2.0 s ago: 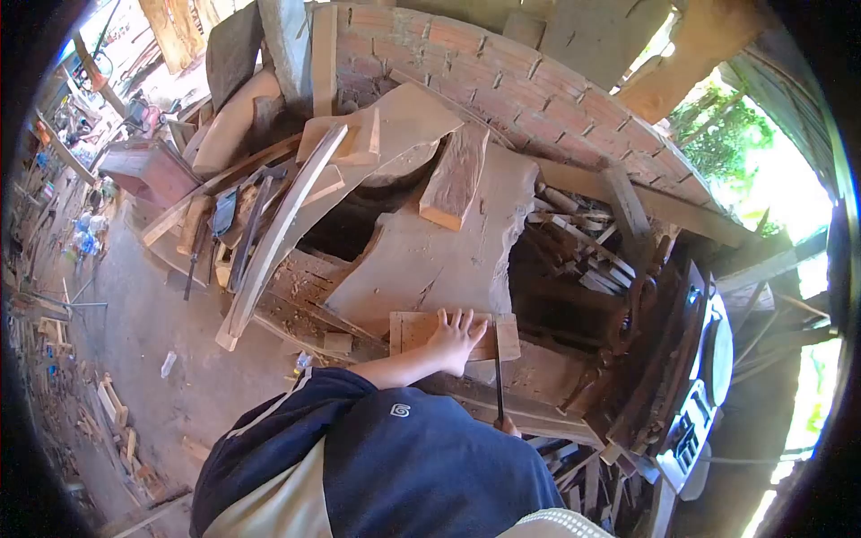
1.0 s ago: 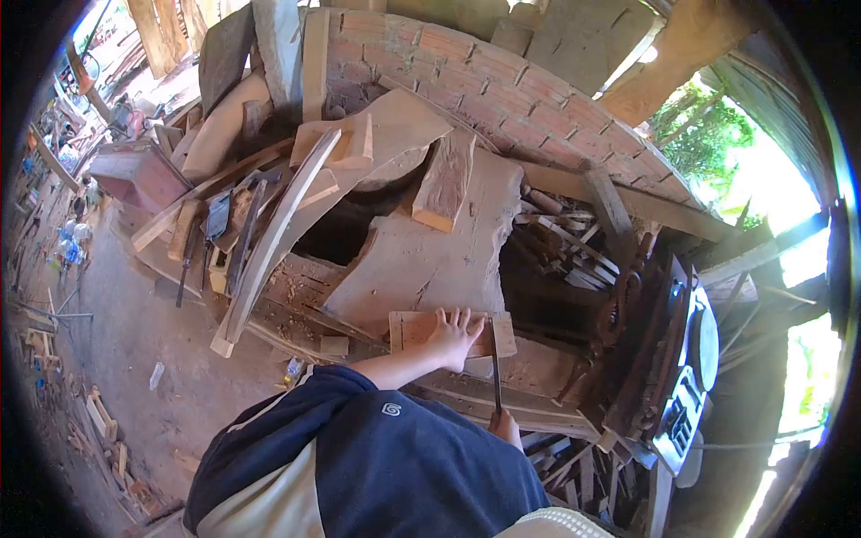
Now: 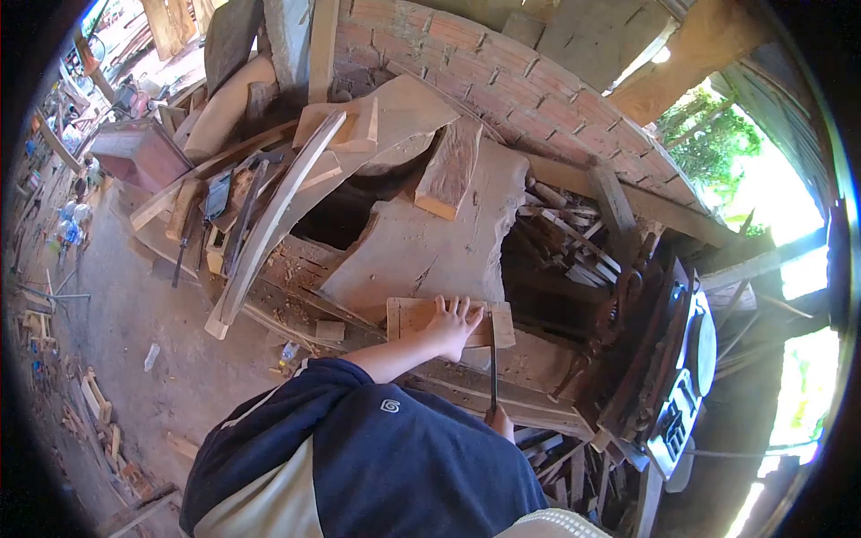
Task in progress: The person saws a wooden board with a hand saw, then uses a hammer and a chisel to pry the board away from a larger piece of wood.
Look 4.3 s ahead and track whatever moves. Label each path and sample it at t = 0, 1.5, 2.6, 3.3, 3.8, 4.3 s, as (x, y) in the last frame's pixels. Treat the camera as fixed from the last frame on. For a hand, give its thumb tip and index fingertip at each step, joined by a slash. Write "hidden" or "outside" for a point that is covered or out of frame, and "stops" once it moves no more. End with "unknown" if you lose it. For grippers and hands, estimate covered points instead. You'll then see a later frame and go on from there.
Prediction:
narrow-bladed hand saw: (494, 369) (493, 365) (495, 357) (492, 321) (493, 337) (496, 346)
left hand: (454, 356)/(479, 307) (454, 357)/(478, 309) (460, 355)/(486, 314) (461, 342)/(483, 312) (456, 352)/(483, 316) (464, 356)/(490, 334)
right hand: (488, 409)/(489, 408) (490, 403)/(490, 400) (493, 401)/(492, 397) (489, 367)/(489, 365) (488, 380)/(490, 378) (488, 386)/(488, 385)

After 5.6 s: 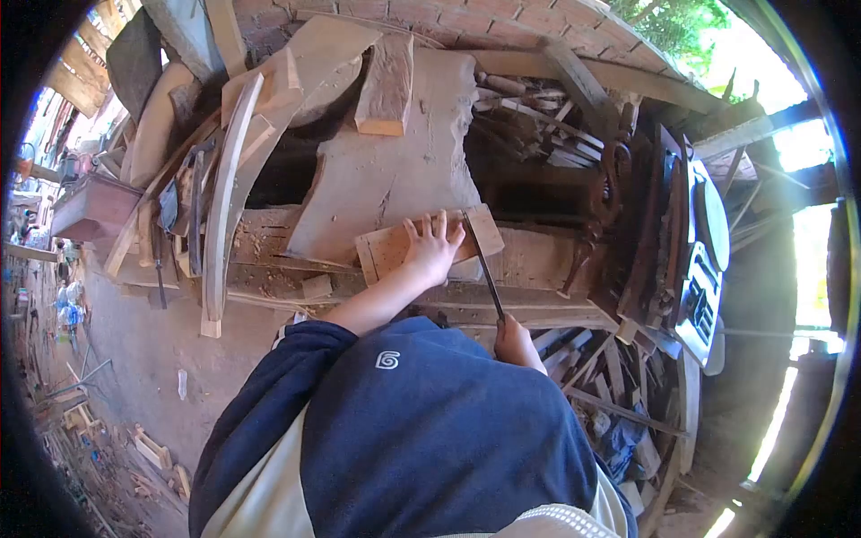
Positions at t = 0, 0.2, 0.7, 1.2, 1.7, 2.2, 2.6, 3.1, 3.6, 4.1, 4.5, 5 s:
narrow-bladed hand saw: (486, 273) (471, 231) (478, 248) (475, 253) (476, 260) (471, 259) (479, 272) (479, 273) (470, 251) (469, 248) (463, 233) (463, 234)
left hand: (443, 277)/(458, 225) (441, 272)/(456, 226) (443, 277)/(457, 225) (443, 265)/(456, 228) stops
right hand: (499, 316)/(498, 317) (482, 277)/(483, 277) (487, 291)/(489, 290) (489, 298)/(491, 297) (491, 308)/(493, 306) (486, 300)/(487, 297) (493, 312)/(496, 311) (494, 315)/(499, 316) (484, 297)/(485, 294) (483, 292)/(488, 293) (477, 274)/(481, 275) (479, 278)/(481, 276)

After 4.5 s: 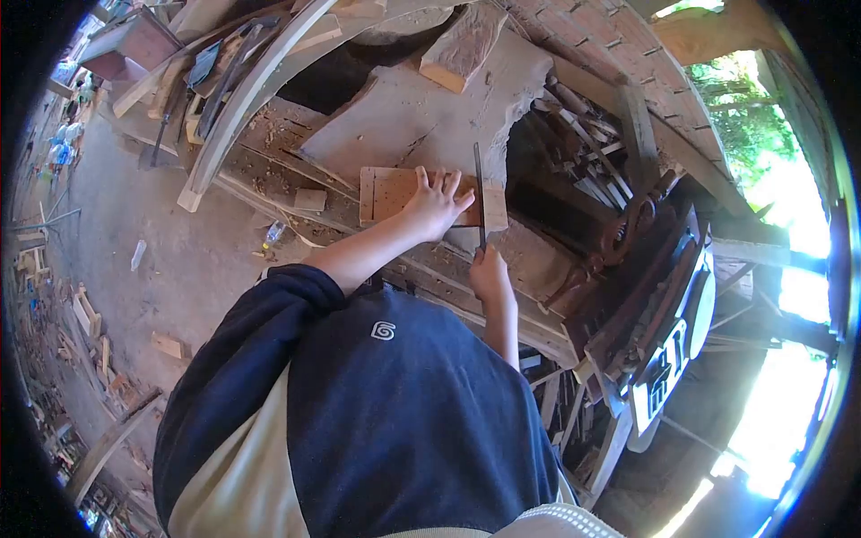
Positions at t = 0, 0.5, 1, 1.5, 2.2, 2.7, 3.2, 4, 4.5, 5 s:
narrow-bladed hand saw: (480, 206) (481, 206) (482, 206) (482, 200) (482, 241) (481, 234) (481, 234) (483, 205) (483, 209) (483, 224)
right hand: (478, 250)/(479, 254) (478, 254)/(479, 254) (479, 256)/(480, 258) (477, 245)/(477, 247) (475, 290)/(476, 288) (475, 287)/(476, 283) (476, 285)/(475, 280) (478, 252)/(476, 254) (480, 257)/(478, 257) (477, 274)/(476, 272)

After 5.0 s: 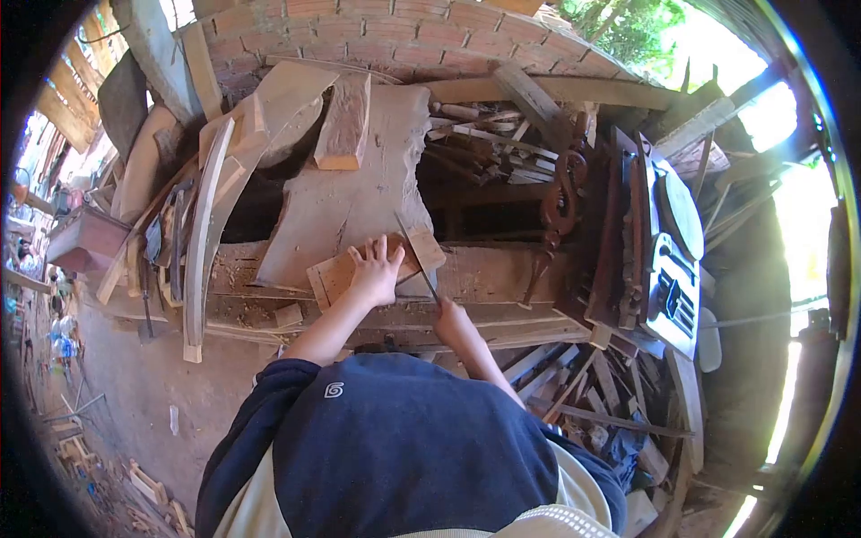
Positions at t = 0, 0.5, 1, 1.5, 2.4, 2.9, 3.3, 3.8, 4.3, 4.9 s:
narrow-bladed hand saw: (421, 266) (417, 257) (417, 260) (423, 268) (428, 280) (429, 283) (418, 261) (416, 257) (416, 259) (430, 280)

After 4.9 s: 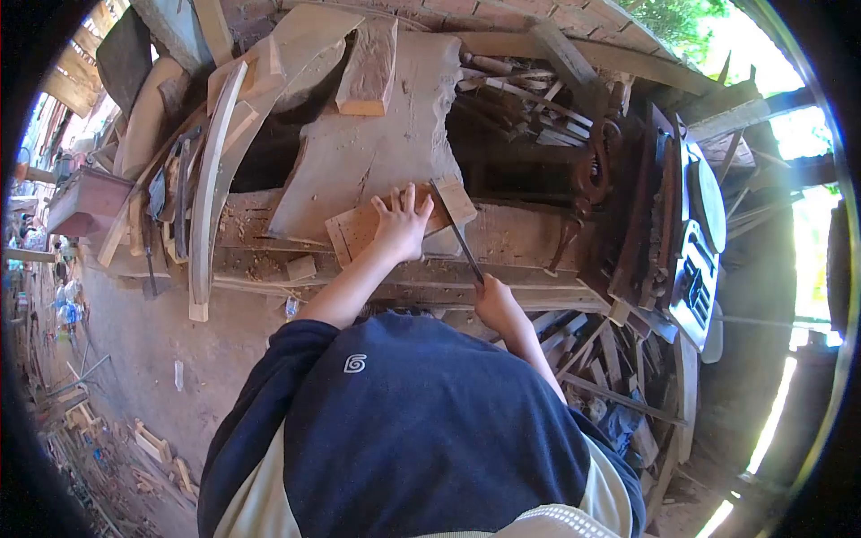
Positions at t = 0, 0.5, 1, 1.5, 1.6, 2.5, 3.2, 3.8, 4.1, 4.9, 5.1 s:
narrow-bladed hand saw: (460, 239) (462, 245) (461, 243) (459, 238) (462, 244) (456, 234) (463, 248) (451, 227) (463, 246) (443, 208) (462, 247)
right hand: (474, 282)/(475, 281) (477, 287)/(480, 288) (478, 288)/(481, 289) (477, 281)/(479, 281) (480, 287)/(480, 287) (476, 278)/(476, 279) (482, 296)/(482, 294) (469, 273)/(470, 273) (480, 298)/(480, 294) (459, 256)/(462, 257) (477, 292)/(477, 292)

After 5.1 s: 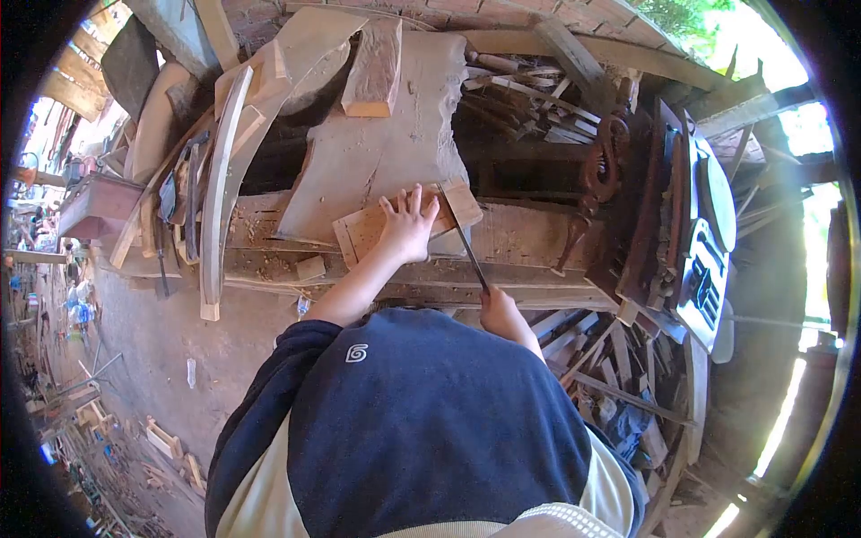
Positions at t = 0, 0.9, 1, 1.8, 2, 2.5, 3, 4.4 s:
narrow-bladed hand saw: (467, 247) (456, 223) (468, 247) (445, 204) (469, 252) (481, 271) (538, 288) (513, 279)
short rectangular wooden board: (408, 225) (407, 222) (406, 222) (407, 223) (408, 224) (410, 221) (411, 213) (367, 206)
left hand: (421, 250)/(433, 198) (419, 243)/(432, 197) (419, 244)/(432, 197) (419, 235)/(431, 197) (420, 238)/(433, 197) (429, 252)/(432, 194) (422, 242)/(406, 185) (388, 215)/(362, 195)
right hand: (482, 293)/(482, 292) (473, 271)/(474, 271) (484, 293)/(484, 291) (466, 253)/(468, 252) (486, 296)/(487, 295) (501, 328)/(502, 329) (536, 334)/(535, 336) (514, 322)/(513, 326)

